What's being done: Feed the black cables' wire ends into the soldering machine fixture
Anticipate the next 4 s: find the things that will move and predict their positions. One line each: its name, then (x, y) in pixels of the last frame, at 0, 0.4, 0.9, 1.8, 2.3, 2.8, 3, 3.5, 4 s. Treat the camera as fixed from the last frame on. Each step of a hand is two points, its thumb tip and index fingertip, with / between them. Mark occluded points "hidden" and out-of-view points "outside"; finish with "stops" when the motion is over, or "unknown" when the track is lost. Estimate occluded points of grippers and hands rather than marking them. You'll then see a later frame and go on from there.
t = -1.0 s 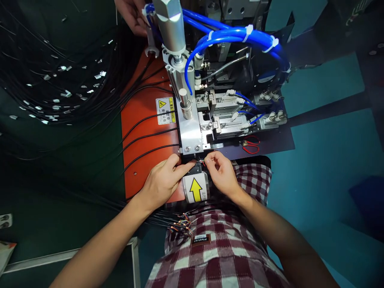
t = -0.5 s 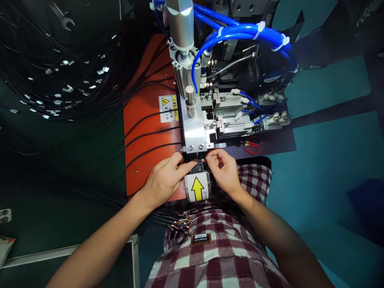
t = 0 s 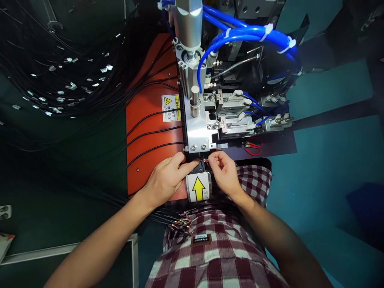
black cable with stripped wire ends: (131, 197) (128, 198) (130, 198) (143, 197) (144, 203) (140, 202) (142, 202) (141, 203) (152, 205)
left hand: (186, 167)/(197, 161) (185, 167)/(197, 161) (187, 168)/(197, 162) (187, 168)/(197, 161) (187, 170)/(192, 163) (185, 169)/(191, 162) (185, 169)/(190, 162) (186, 169)/(191, 162) (194, 174)/(203, 163)

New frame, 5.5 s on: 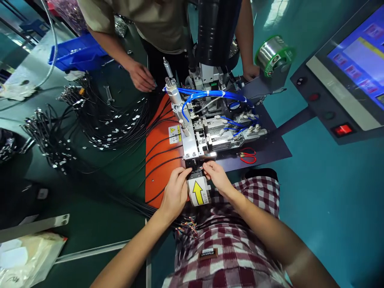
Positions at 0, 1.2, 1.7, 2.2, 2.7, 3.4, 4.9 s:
black cable with stripped wire ends: (153, 198) (150, 170) stops
black cable with stripped wire ends: hidden hidden hidden (129, 203) (140, 201) (148, 192) (147, 196)
left hand: (185, 181)/(192, 169) (168, 179)/(176, 172) (159, 208)/(168, 205) (161, 210)/(166, 215) (179, 204)/(184, 200) (194, 183)/(201, 177) (192, 187)/(194, 188)
right hand: (202, 163)/(205, 170) (239, 176)/(236, 181) (225, 183)/(226, 189) (215, 190)/(217, 195) (201, 197)/(201, 194) (202, 174)/(204, 180) (202, 198)/(197, 185)

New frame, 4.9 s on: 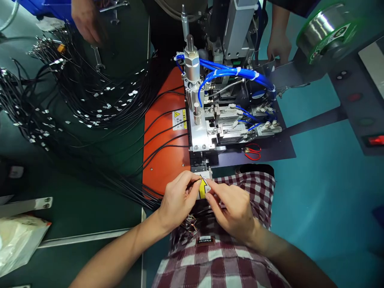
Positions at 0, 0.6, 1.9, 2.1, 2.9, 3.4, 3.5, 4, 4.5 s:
left hand: (199, 182)/(200, 184) (201, 181)/(195, 183) (199, 176)/(198, 175) (195, 172)/(194, 176) (201, 176)/(198, 180) (198, 176)/(199, 177) (199, 177)/(198, 179) (201, 179)/(199, 185) (202, 181)/(199, 184)
right hand: (210, 196)/(205, 181) (206, 180)/(206, 182) (200, 181)/(200, 184) (200, 182)/(201, 185) (197, 184)/(198, 188) (204, 180)/(204, 184) (202, 180)/(203, 184) (204, 184)/(204, 186) (202, 184)/(205, 184)

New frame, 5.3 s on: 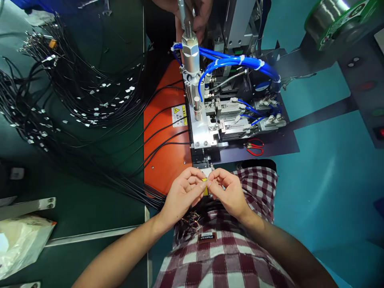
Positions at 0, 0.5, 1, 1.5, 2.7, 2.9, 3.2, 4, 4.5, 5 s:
left hand: (207, 181)/(203, 181) (206, 180)/(203, 179) (206, 179)/(203, 182) (205, 182)/(206, 175) (206, 182)/(210, 177) (206, 182)/(208, 180) (208, 186)/(206, 186) (209, 177)/(206, 182) (209, 179)/(206, 182) (207, 179)/(205, 185)
right hand: (205, 181)/(209, 184) (206, 180)/(209, 184) (206, 180)/(210, 184) (205, 181)/(208, 186) (207, 183)/(210, 188) (209, 181)/(211, 186) (211, 186)/(211, 189) (215, 175)/(214, 181) (208, 184)/(210, 189) (208, 184)/(209, 187)

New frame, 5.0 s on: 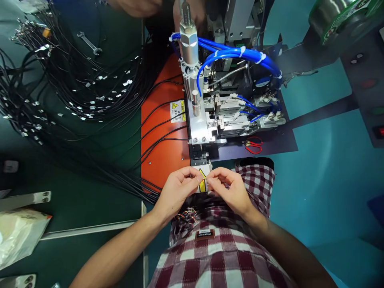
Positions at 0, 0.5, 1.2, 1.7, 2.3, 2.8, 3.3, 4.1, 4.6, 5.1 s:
black cable with stripped wire ends: (145, 181) (145, 180) (146, 181) (148, 182) (150, 175) (149, 173) stops
left hand: (205, 175)/(202, 181) (207, 178)/(203, 180) (206, 176)/(203, 181) (208, 184)/(207, 184) (198, 160)/(202, 159) (192, 160)/(201, 155) stops
right hand: (205, 181)/(206, 183) (204, 178)/(208, 181) (206, 177)/(206, 177) (209, 177)/(212, 183) (212, 154)/(214, 159) (210, 152)/(211, 156) stops

